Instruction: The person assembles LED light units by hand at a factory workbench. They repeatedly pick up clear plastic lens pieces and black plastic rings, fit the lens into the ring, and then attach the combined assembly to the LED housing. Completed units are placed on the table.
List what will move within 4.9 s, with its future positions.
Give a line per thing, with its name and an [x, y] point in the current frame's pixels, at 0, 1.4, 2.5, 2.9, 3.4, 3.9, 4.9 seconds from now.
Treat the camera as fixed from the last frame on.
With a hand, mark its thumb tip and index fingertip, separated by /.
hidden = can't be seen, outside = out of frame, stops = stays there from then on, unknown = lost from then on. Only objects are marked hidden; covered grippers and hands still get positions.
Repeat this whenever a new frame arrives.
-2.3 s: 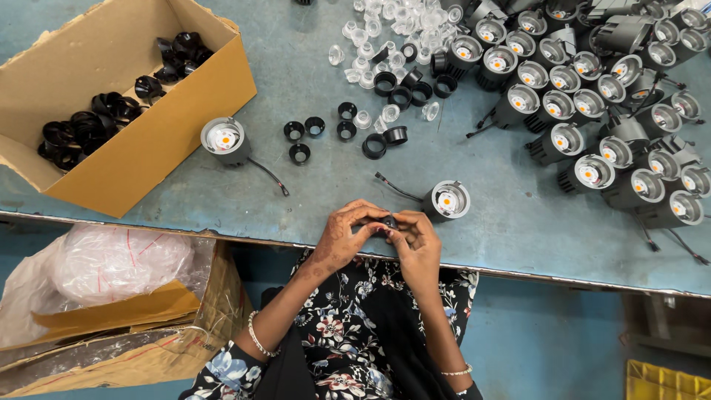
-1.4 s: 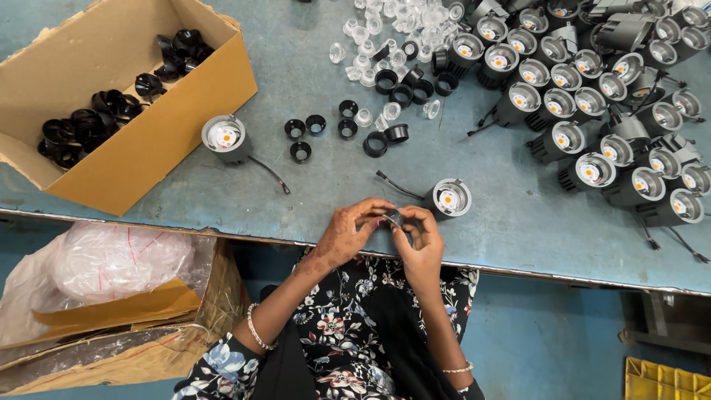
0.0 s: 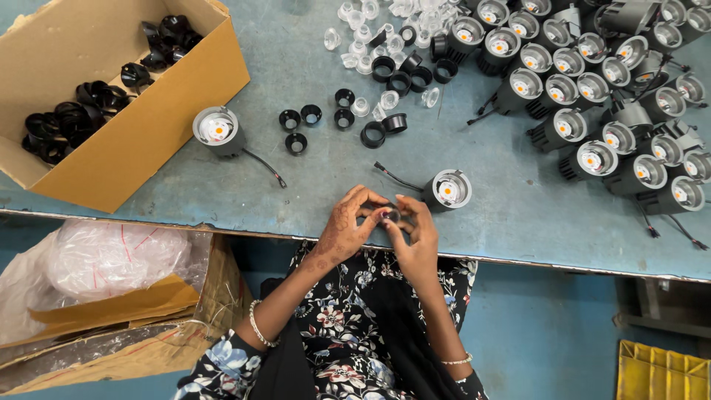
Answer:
black ring with clear lens: [390, 216] [459, 244] [393, 212] [391, 210] [393, 208] [393, 209] [387, 101]
gray LED housing with cable: [448, 190] [401, 218] [401, 214] [401, 213] [402, 213] [400, 214] [388, 105]
left hand: [388, 210]/[385, 203] [414, 247]/[405, 195] [414, 242]/[404, 189] [415, 242]/[404, 188] [416, 243]/[406, 190] [416, 242]/[404, 188] [412, 138]/[378, 83]
right hand: [388, 223]/[396, 202] [468, 252]/[463, 226] [406, 227]/[398, 201] [407, 223]/[396, 201] [410, 223]/[397, 201] [407, 223]/[396, 200] [471, 169]/[465, 168]

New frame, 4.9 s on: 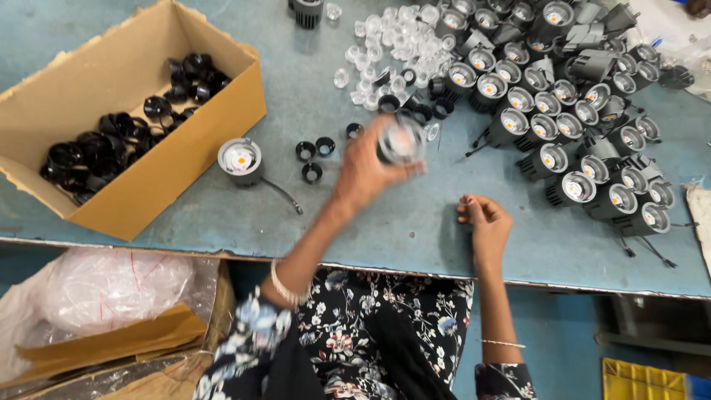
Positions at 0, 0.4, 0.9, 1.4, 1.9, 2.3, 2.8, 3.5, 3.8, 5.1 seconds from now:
black ring with clear lens: [401, 139] [322, 24] [327, 15] [334, 5] stops
gray LED housing with cable: [400, 142] [319, 31] [325, 24] [332, 17] stops
gray LED housing with cable: [509, 127] [509, 127] [509, 127] [509, 125] [456, 201] [421, 228] stops
left hand: [420, 171]/[387, 122] [336, 44]/[306, 14] [360, 17]/outside [511, 144]/[499, 109] [439, 221]/[458, 183] [412, 251]/[426, 217] [409, 254]/[411, 231] [412, 255]/[405, 205] stops

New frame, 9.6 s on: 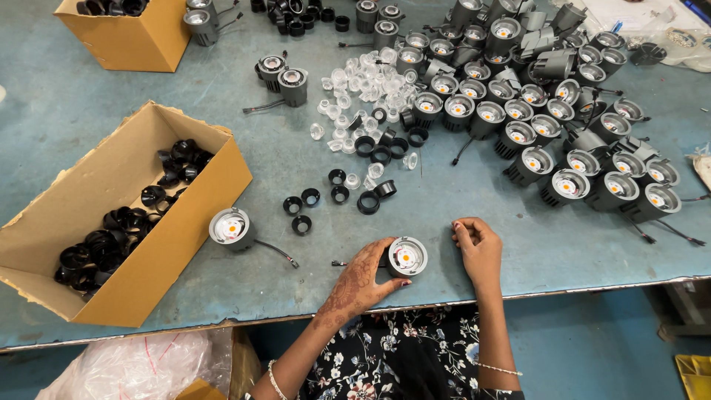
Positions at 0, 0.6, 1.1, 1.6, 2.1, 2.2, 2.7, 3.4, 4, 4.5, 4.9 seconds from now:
black plastic ring: [310, 197] [310, 197] [310, 197] [333, 213] [341, 222] [341, 220] [355, 243] [370, 277] [375, 288] [378, 287] [382, 283]
clear plastic lens: [375, 170] [375, 170] [375, 170] [375, 170] [373, 170] [375, 171] [379, 240] [379, 279] [384, 288] stops
left hand: [410, 285]/[393, 239] [411, 284]/[394, 239] [325, 212]/[295, 190] [347, 223]/[330, 197] [350, 232]/[345, 206] [348, 232]/[340, 204] [361, 257]/[352, 229] [368, 295]/[369, 265] [374, 303]/[372, 277] [379, 302]/[375, 277] [378, 296]/[379, 271]
right hand: [458, 224]/[455, 224] [458, 224]/[455, 223] [455, 221]/[452, 222] [444, 210]/[442, 210] [376, 173]/[366, 162] [378, 172]/[371, 162] [385, 243]/[378, 229] [387, 281]/[385, 269] [391, 285]/[390, 276] [389, 284]/[385, 274] [390, 295]/[390, 271]

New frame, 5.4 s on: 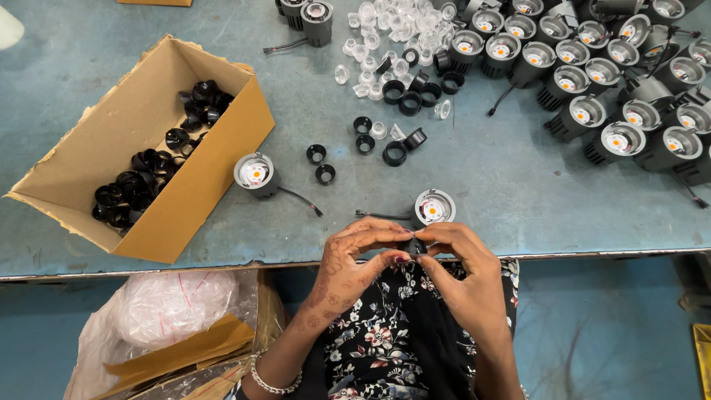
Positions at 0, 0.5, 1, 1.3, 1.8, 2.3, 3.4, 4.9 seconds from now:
black plastic ring: [414, 247] [413, 246] [413, 242] [417, 242] [414, 252] [427, 247] [455, 204] [427, 207]
clear plastic lens: [414, 250] [411, 255] [412, 247] [416, 243] [410, 250] [425, 245] [458, 205] [429, 208]
left hand: [405, 258]/[410, 234] [406, 254]/[411, 232] [401, 255]/[403, 233] [407, 261]/[408, 237] [414, 273]/[407, 240] [391, 251]/[391, 196] [439, 242]/[431, 197] [441, 242]/[428, 194]
right hand: [422, 258]/[422, 235] [418, 254]/[421, 235] [425, 253]/[428, 230] [421, 262]/[430, 228] [438, 264]/[428, 231] [437, 266]/[428, 229] [465, 223]/[466, 194] [443, 221]/[436, 205]

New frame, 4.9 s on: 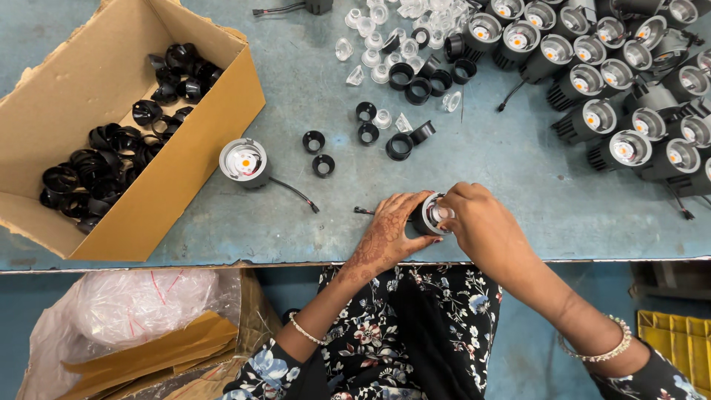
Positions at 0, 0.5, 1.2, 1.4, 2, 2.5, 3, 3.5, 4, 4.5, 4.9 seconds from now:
gray LED housing with cable: [433, 214] [431, 215] [426, 217] [425, 217] [386, 121] [311, 12] outside stops
black plastic ring: [441, 213] [437, 215] [435, 220] [435, 221] [391, 116] [311, 4] outside stops
clear plastic lens: [441, 213] [437, 215] [435, 220] [435, 221] [390, 116] [311, 2] outside stops
gray LED housing with cable: [588, 120] [588, 120] [588, 120] [588, 120] [588, 120] [588, 120] [588, 120] [567, 128] [469, 161] [470, 185] [470, 185]
gray LED housing with cable: [645, 124] [645, 124] [645, 124] [645, 124] [645, 124] [645, 124] [645, 124] [635, 131] [531, 158] [547, 166] [556, 176]
left hand: [439, 243]/[431, 191] [435, 238]/[428, 192] [435, 246]/[430, 190] [435, 246]/[427, 189] [401, 149]/[371, 105] [326, 32]/outside [548, 135]/[539, 85] [568, 151]/[556, 109] [474, 186]/[458, 147] [457, 112]/[473, 86] [458, 103]/[464, 93]
right hand: [446, 224]/[441, 206] [445, 217]/[449, 202] [449, 228]/[428, 205] [457, 228]/[427, 204] [501, 200]/[496, 187] [517, 200]/[512, 193] [513, 201]/[509, 192] [522, 203]/[516, 194] [544, 202]/[603, 203] [520, 169]/[563, 153] [534, 172]/[595, 167]

